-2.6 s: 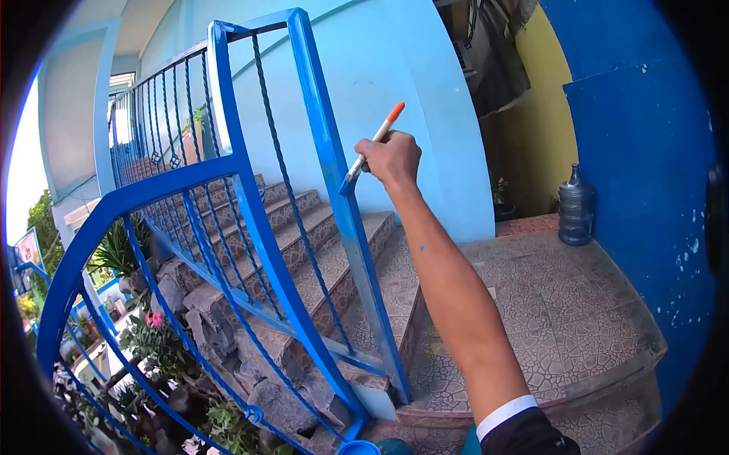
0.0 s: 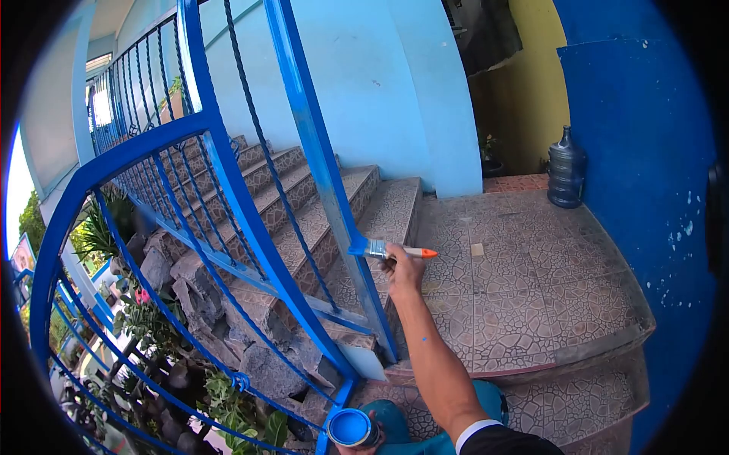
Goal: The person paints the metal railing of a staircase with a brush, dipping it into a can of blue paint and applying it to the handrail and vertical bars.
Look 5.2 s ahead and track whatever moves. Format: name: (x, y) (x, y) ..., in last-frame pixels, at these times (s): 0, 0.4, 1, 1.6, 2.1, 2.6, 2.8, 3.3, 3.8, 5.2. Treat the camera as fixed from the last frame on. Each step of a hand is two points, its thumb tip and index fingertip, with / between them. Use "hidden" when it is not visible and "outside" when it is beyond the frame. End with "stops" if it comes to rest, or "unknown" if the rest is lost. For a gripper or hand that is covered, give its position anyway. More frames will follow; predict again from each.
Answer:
paintbrush with orange-tipped handle: (393, 249) (401, 270) (409, 320) (410, 305) (387, 338) (354, 381) (347, 394) (352, 392) (384, 381) (341, 294)
open can of blue paint: hidden (352, 429) (350, 429) (346, 420) (357, 416) (369, 410) (374, 409) (373, 413) (374, 416) (368, 416)
right hand: (389, 243)/(391, 244) (395, 267)/(400, 264) (405, 315)/(406, 316) (404, 304)/(407, 301) unknown

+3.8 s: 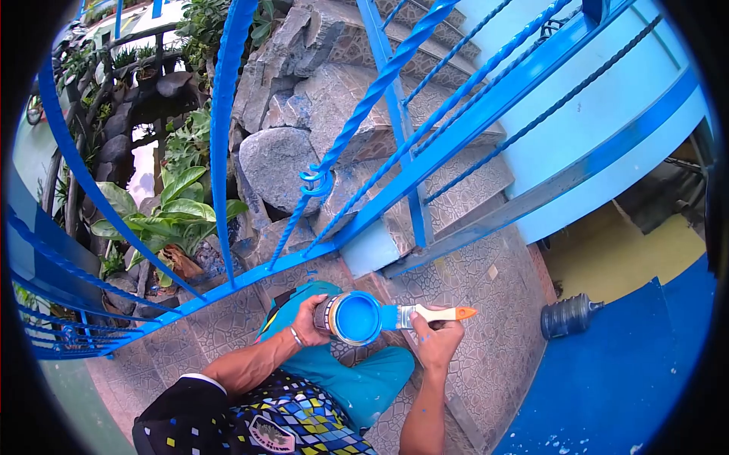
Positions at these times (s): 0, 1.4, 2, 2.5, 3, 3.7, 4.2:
paintbrush with orange-tipped handle: (426, 316) (501, 230) (641, 156) (555, 213) (689, 103) (628, 161) hidden
open can of blue paint: (350, 317) (336, 306) (334, 303) (333, 305) (331, 304) stops
left hand: (324, 294)/(346, 300) (311, 285)/(333, 291) (309, 284)/(332, 290) (308, 284)/(335, 290) (304, 283)/(326, 288) stops
right hand: (412, 315)/(422, 307) (502, 235)/(496, 222) (624, 152)/(632, 146) (550, 211)/(551, 199) (679, 96)/(682, 88) (616, 160)/(620, 154) unknown

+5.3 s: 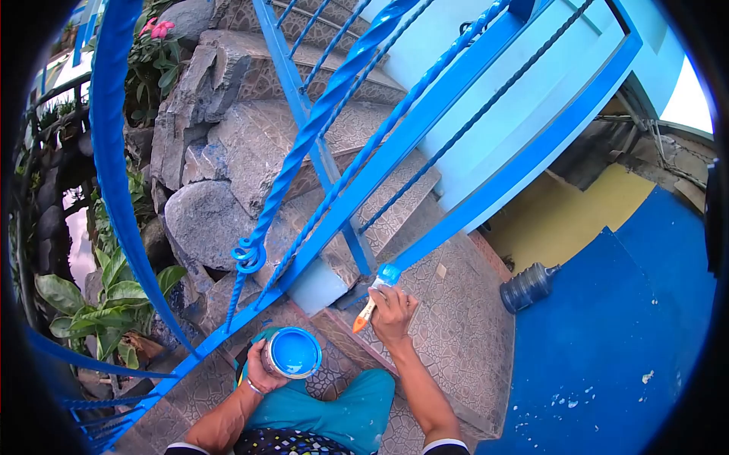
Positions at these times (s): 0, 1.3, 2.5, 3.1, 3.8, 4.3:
paintbrush with orange-tipped handle: (376, 298) (418, 264) (444, 247) (408, 278) (398, 288) (384, 313)
right hand: (377, 300)/(373, 290) (410, 264)/(413, 255) (439, 239)/(440, 228) (399, 278)/(402, 270) (389, 285)/(393, 281) (373, 310)/(383, 307)

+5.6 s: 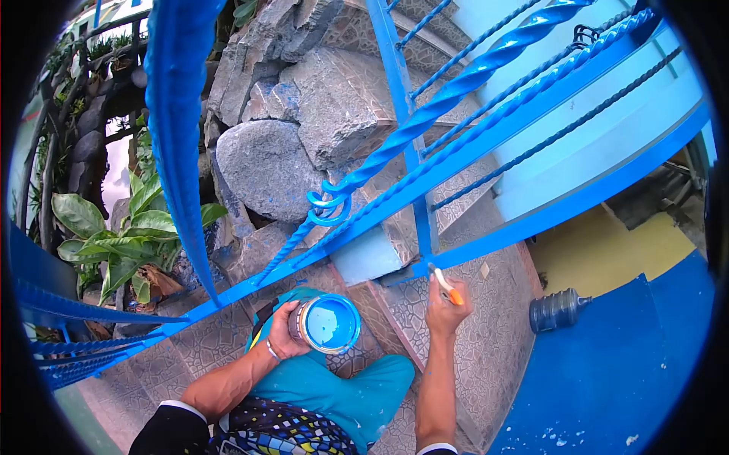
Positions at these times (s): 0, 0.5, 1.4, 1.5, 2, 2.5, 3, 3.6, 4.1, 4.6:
paintbrush with orange-tipped handle: (444, 284) (420, 287) (411, 290) (404, 294) (427, 278) (443, 272) (424, 293) (416, 299) (453, 293) (440, 302)
right hand: (436, 275)/(444, 280) (415, 287)/(418, 284) (403, 295)/(406, 293) (400, 297)/(404, 296) (425, 273)/(425, 266) (434, 264)/(440, 259) (420, 286)/(425, 282) (410, 293)/(415, 289) (444, 287)/(441, 282) (432, 295)/(435, 288)

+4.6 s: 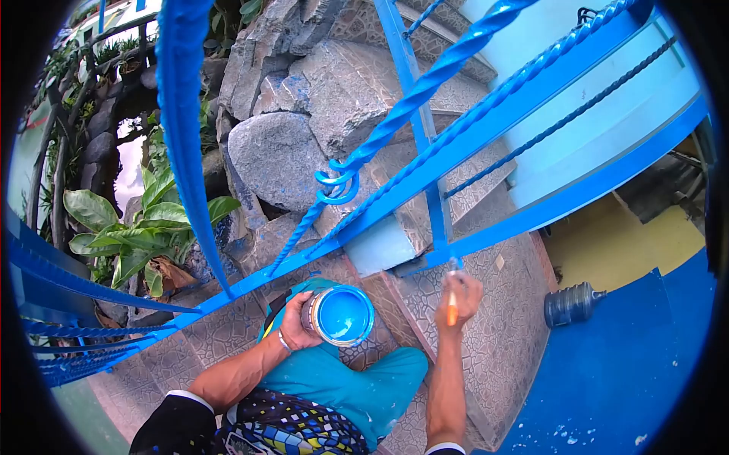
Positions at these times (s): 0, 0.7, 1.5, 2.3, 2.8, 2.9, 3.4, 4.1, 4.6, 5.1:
paintbrush with orange-tipped handle: (453, 291) (410, 310) (419, 307) (432, 299) (412, 294) (411, 293) (427, 291) (439, 293) (431, 283) (438, 283)
right hand: (446, 284)/(449, 277) (383, 313)/(394, 302) (403, 305)/(412, 297) (423, 297)/(430, 290) (411, 289)/(414, 282) (410, 288)/(412, 281) (422, 284)/(425, 278) (429, 283)/(434, 276) (424, 279)/(430, 273) (428, 276)/(436, 270)

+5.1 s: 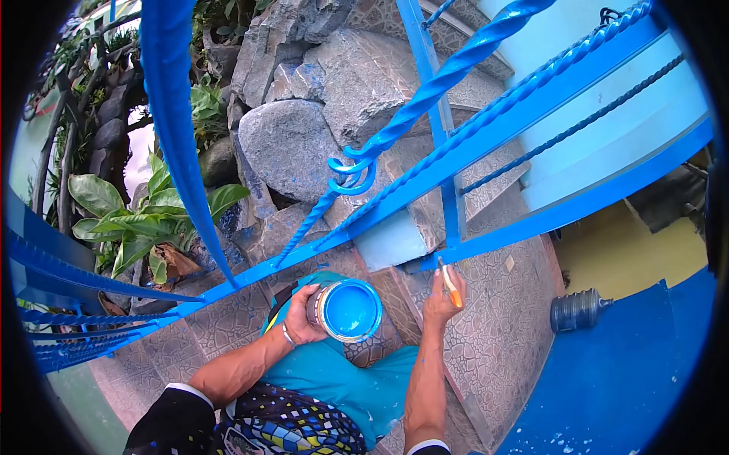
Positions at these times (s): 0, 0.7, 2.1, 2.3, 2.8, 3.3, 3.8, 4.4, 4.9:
paintbrush with orange-tipped handle: (449, 282) (417, 289) (420, 294) (410, 294) (405, 289) (410, 294) (420, 276) stops
right hand: (440, 275)/(448, 269) (412, 286)/(418, 279) (416, 290)/(418, 283) (405, 295)/(401, 284) (397, 291)/(393, 283) (404, 292)/(406, 284) (411, 275)/(416, 268) stops

